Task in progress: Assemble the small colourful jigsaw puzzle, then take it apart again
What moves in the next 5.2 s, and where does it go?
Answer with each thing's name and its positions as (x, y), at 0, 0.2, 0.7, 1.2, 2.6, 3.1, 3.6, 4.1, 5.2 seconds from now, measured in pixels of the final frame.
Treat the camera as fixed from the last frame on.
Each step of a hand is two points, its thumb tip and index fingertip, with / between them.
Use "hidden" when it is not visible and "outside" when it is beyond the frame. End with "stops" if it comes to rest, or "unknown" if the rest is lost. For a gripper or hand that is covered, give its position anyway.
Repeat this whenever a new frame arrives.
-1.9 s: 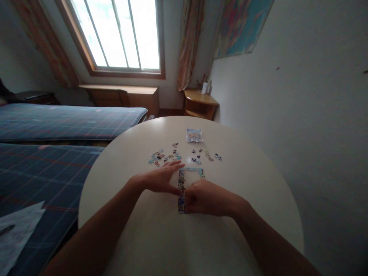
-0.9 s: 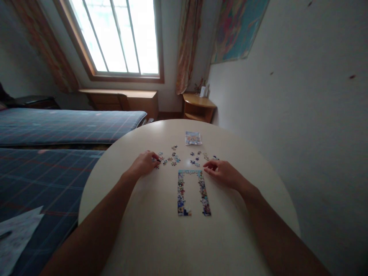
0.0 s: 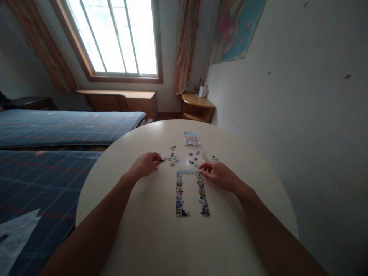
dark-topped jigsaw edge piece: (163, 160) (172, 164) (186, 173) (190, 185) (190, 212) stops
left hand: (160, 162)/(161, 162) (170, 165)/(172, 165) (189, 177)/(187, 179) (188, 187)/(188, 187) (183, 215)/(193, 178) (187, 217)/(192, 177) stops
right hand: (200, 172)/(199, 172) (196, 173)/(194, 172) (190, 179)/(183, 171) (192, 188)/(190, 186) (193, 214)/(198, 214) (213, 159)/(210, 155) (202, 165)/(198, 163) (206, 168)/(204, 163) (201, 164)/(199, 163)

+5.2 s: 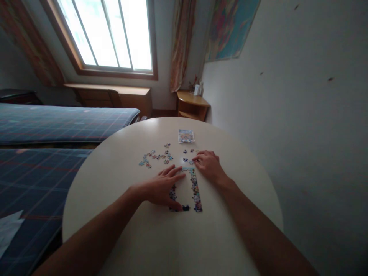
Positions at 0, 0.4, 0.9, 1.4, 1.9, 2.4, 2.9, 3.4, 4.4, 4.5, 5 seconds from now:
left hand: (180, 211)/(186, 175) (181, 212)/(186, 175) (178, 175)/(174, 163) (148, 161)/(140, 151) (142, 161)/(142, 156) (145, 160)/(149, 155) (148, 161)/(153, 155) (149, 161)/(147, 158) (148, 158)/(149, 156) (149, 156)/(148, 154) (148, 154)/(147, 152)
right hand: (195, 161)/(193, 161) (190, 162)/(185, 160) (194, 160)/(190, 161) (208, 155)/(207, 150) (212, 159)/(206, 155) (215, 157)/(210, 153) (212, 158)/(209, 156) stops

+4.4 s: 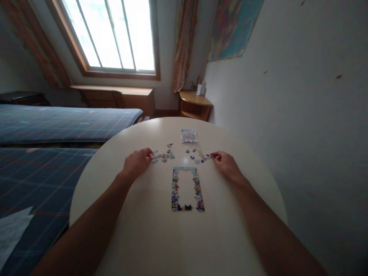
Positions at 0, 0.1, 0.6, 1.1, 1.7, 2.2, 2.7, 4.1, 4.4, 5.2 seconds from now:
blue and orange jigsaw edge piece: (170, 144) (170, 144) (170, 144) (170, 144) (170, 144) (170, 145) (175, 145) (188, 168) (193, 201) (193, 208)
left hand: (151, 157)/(152, 155) (152, 156)/(151, 154) (150, 154)/(150, 151) (141, 156)/(141, 154) (161, 150)/(161, 147) (171, 145)/(168, 143) (173, 145)/(175, 144) (191, 168)/(190, 174) (187, 201)/(195, 177) (182, 204)/(194, 179)
right hand: (214, 158)/(210, 156) (214, 158)/(210, 156) (216, 159)/(210, 156) (221, 157)/(215, 156) (218, 157)/(215, 156) (218, 157)/(215, 156) (218, 157)/(215, 156) (190, 172)/(189, 171) (197, 200)/(194, 202) (198, 207)/(195, 210)

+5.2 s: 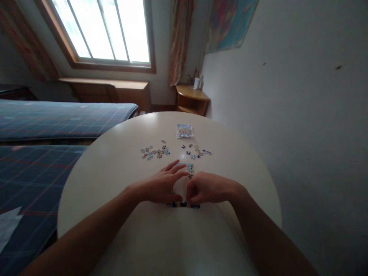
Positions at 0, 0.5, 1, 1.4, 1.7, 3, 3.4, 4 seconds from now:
left hand: (178, 200)/(190, 175) (179, 200)/(190, 175) (188, 207)/(196, 177) (187, 208)/(196, 176) (189, 209)/(194, 174) (160, 163)/(162, 152) (153, 157)/(154, 151) (149, 157)/(157, 152)
right hand: (193, 202)/(190, 205) (193, 202)/(192, 204) (197, 209)/(198, 199) (197, 208)/(198, 199) (196, 207)/(199, 198) (206, 155)/(204, 151) (206, 153)/(202, 152) (201, 157)/(197, 156)

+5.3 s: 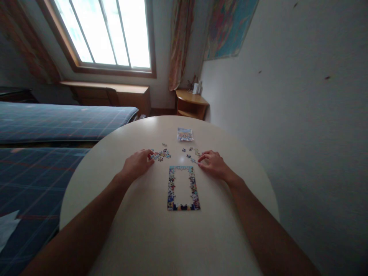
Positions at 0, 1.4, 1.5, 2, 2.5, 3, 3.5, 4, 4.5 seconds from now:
light blue jigsaw piece: hidden (169, 155) (169, 155) (169, 155) (169, 155) (169, 155) (170, 156) (171, 157) (181, 166)
left hand: (152, 160)/(153, 155) (140, 154)/(140, 150) (140, 154)/(140, 150) (139, 153)/(140, 151) (141, 153)/(141, 153) (159, 154)/(159, 152) (169, 161)/(170, 159) (169, 156)/(170, 158) (179, 164)/(180, 165)
right hand: (199, 164)/(198, 162) (215, 157)/(212, 158) (215, 157)/(212, 157) (214, 158)/(212, 158) (214, 158)/(212, 158) (206, 158)/(206, 159) (198, 161)/(198, 161) (193, 162)/(193, 163) (183, 171)/(182, 168)

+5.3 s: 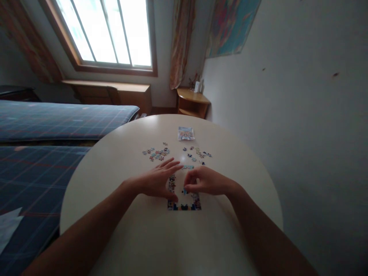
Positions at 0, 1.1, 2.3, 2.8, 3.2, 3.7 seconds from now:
light blue jigsaw piece: (186, 191) (183, 201) stops
dark blue jigsaw piece: (203, 163) (203, 163) (204, 165) (205, 163) (204, 167) (193, 173)
right hand: (187, 190)/(186, 191) (187, 201)/(187, 201) (204, 170)/(204, 167) (204, 172)/(204, 166) (204, 173)/(204, 168) (195, 177)/(192, 176)

